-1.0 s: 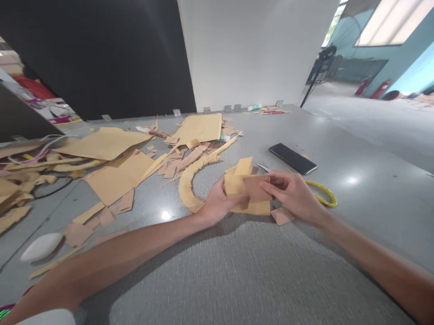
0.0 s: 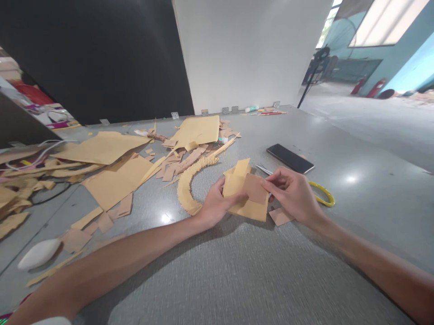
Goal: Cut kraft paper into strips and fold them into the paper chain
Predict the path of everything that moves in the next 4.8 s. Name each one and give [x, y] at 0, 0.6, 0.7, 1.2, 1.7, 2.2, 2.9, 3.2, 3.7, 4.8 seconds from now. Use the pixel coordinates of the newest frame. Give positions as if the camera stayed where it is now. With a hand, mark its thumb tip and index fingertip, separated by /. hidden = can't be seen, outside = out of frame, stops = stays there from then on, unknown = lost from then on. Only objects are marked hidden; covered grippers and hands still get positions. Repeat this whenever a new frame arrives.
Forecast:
small brown cardboard square: [256, 189] [257, 191] [257, 191] [256, 191] [256, 191] [256, 192] [290, 163] [263, 181] [255, 182] [242, 187]
short folded kraft paper sheet: [245, 200] [245, 200] [245, 200] [244, 199] [244, 199] [244, 199] [244, 190] [243, 191] hidden [250, 193]
left hand: [249, 194]/[242, 180] [251, 195]/[243, 181] [250, 194]/[242, 181] [249, 194]/[241, 180] [250, 195]/[240, 181] [245, 189]/[240, 181] [232, 180]/[235, 181] [232, 179]/[235, 181] unknown
right hand: [260, 180]/[270, 187] [260, 181]/[266, 181] [259, 182]/[265, 181] [257, 184]/[258, 182] [254, 187]/[254, 187] [255, 186]/[254, 188] [292, 160]/[295, 160] [267, 174]/[272, 173] [264, 185]/[263, 177] [250, 207]/[241, 195]

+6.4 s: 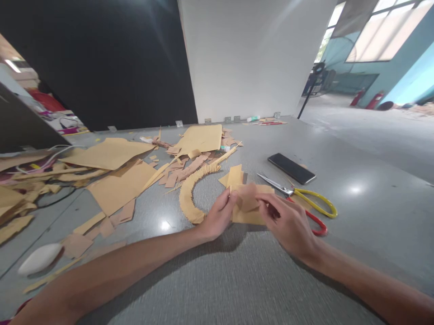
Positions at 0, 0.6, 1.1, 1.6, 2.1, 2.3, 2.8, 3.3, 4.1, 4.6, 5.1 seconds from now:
small brown cardboard square: [246, 197] [245, 194] [253, 192] [261, 190] [254, 191] [262, 190] [259, 190] [252, 203] [253, 197] [254, 195] [252, 198]
short folded kraft paper sheet: [251, 212] [250, 208] [245, 193] [240, 164] [169, 157] [171, 153] stops
long creased kraft paper sheet: [235, 176] [235, 176] [235, 176] [235, 176] [235, 176] [223, 189] [239, 213] [256, 244] [249, 232] [251, 224] [262, 230]
left hand: [240, 193]/[242, 202] [242, 195]/[245, 194] [230, 187]/[228, 180] [230, 174]/[231, 181] [214, 172]/[217, 161] [226, 193]/[233, 170] [252, 212]/[242, 184] [260, 216]/[261, 209] [247, 195]/[251, 213] [242, 191]/[249, 195] [242, 193]/[250, 207]
right hand: [262, 203]/[256, 202] [255, 210]/[251, 209] [261, 192]/[264, 191] [272, 184]/[271, 176] [264, 198]/[260, 204] [273, 193]/[264, 187] [269, 206]/[259, 196] [263, 212]/[253, 202] [258, 203]/[256, 192] [265, 194]/[261, 194] [265, 196]/[257, 194]

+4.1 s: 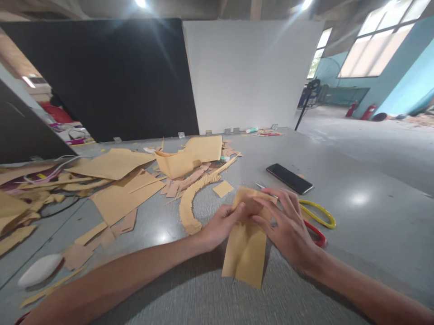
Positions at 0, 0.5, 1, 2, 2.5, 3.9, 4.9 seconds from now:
small brown cardboard square: [252, 207] [253, 205] [251, 208] [248, 219] [246, 220] [247, 225] [280, 178]
long creased kraft paper sheet: [247, 240] [249, 233] [262, 240] [263, 258] [263, 260] [256, 266] [258, 201]
left hand: [247, 205]/[251, 223] [242, 201]/[249, 205] [242, 203]/[250, 217] [246, 210]/[254, 216] [243, 207]/[247, 225] [245, 210]/[255, 217] [243, 208]/[243, 200]
right hand: [257, 213]/[255, 202] [264, 204]/[260, 204] [264, 206]/[257, 204] [253, 212]/[257, 208] [253, 212]/[259, 215] [250, 215]/[256, 224] [286, 180]/[286, 186]

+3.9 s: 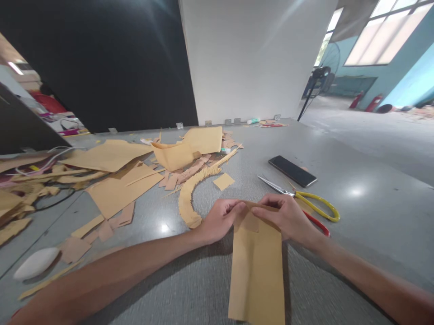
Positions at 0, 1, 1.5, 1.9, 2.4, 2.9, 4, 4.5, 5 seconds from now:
small brown cardboard square: [248, 218] [284, 170] [284, 171] [275, 185] [264, 202] [258, 196] [250, 208] [249, 213] [250, 214]
long creased kraft paper sheet: [258, 261] [261, 194] [261, 192] [250, 186] [246, 186] [253, 214] [258, 220] [256, 256] [256, 253]
left hand: [247, 203]/[256, 210] [244, 201]/[245, 192] [237, 193]/[238, 192] [227, 190]/[228, 193] [229, 194]/[224, 186] [241, 197]/[233, 189] unknown
right hand: [252, 209]/[258, 217] [291, 172]/[290, 178] [289, 173]/[285, 180] unknown

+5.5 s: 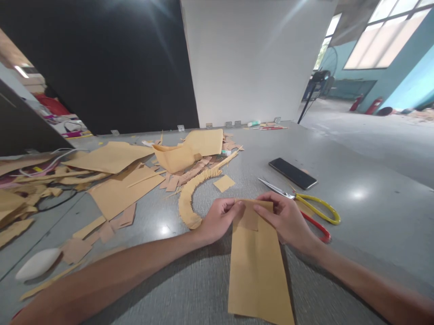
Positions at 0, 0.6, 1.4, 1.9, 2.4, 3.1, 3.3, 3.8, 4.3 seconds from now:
small brown cardboard square: [248, 217] [250, 216] [251, 215] [249, 216] [249, 217] [249, 215] [249, 215] [247, 211] [254, 203]
long creased kraft paper sheet: [258, 258] [261, 258] [259, 259] [259, 258] [255, 258] [255, 258] [254, 257] [255, 253] [256, 247]
left hand: [245, 203]/[250, 214] [248, 205]/[252, 213] [246, 204]/[252, 213] [246, 203]/[249, 215] [245, 203]/[249, 215] [252, 212]/[256, 216] [252, 211]/[255, 217] [250, 208]/[254, 212] [252, 212]/[259, 218]
right hand: [254, 207]/[255, 206] [254, 205]/[255, 207] [254, 204]/[255, 208] [255, 205]/[257, 208] [254, 207]/[254, 210] [254, 207]/[253, 211] [253, 207]/[252, 210] [256, 201]/[254, 203] [261, 201]/[260, 203]

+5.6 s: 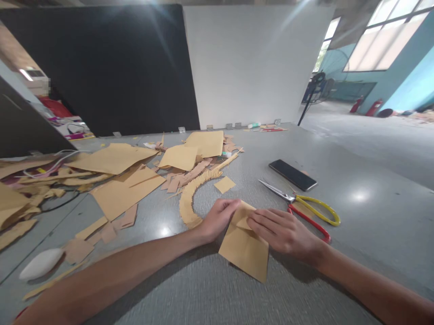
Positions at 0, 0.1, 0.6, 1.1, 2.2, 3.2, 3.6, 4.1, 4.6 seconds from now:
long creased kraft paper sheet: [247, 242] [246, 242] [247, 244] [256, 245] [258, 238] [255, 249] [252, 236] [252, 229] [258, 218]
left hand: [244, 201]/[241, 218] [247, 204]/[244, 219] [249, 208]/[250, 222] [247, 205]/[242, 221] [247, 209]/[238, 226] [246, 227]/[241, 232] [242, 212]/[239, 225] [240, 202]/[234, 218] [236, 197]/[237, 210]
right hand: [259, 226]/[248, 226] [258, 228]/[247, 226] [249, 212]/[257, 227] [252, 210]/[254, 223] [260, 199]/[261, 208] [256, 223]/[251, 228] [268, 198]/[262, 200] [267, 197]/[263, 201] [264, 194]/[263, 202]

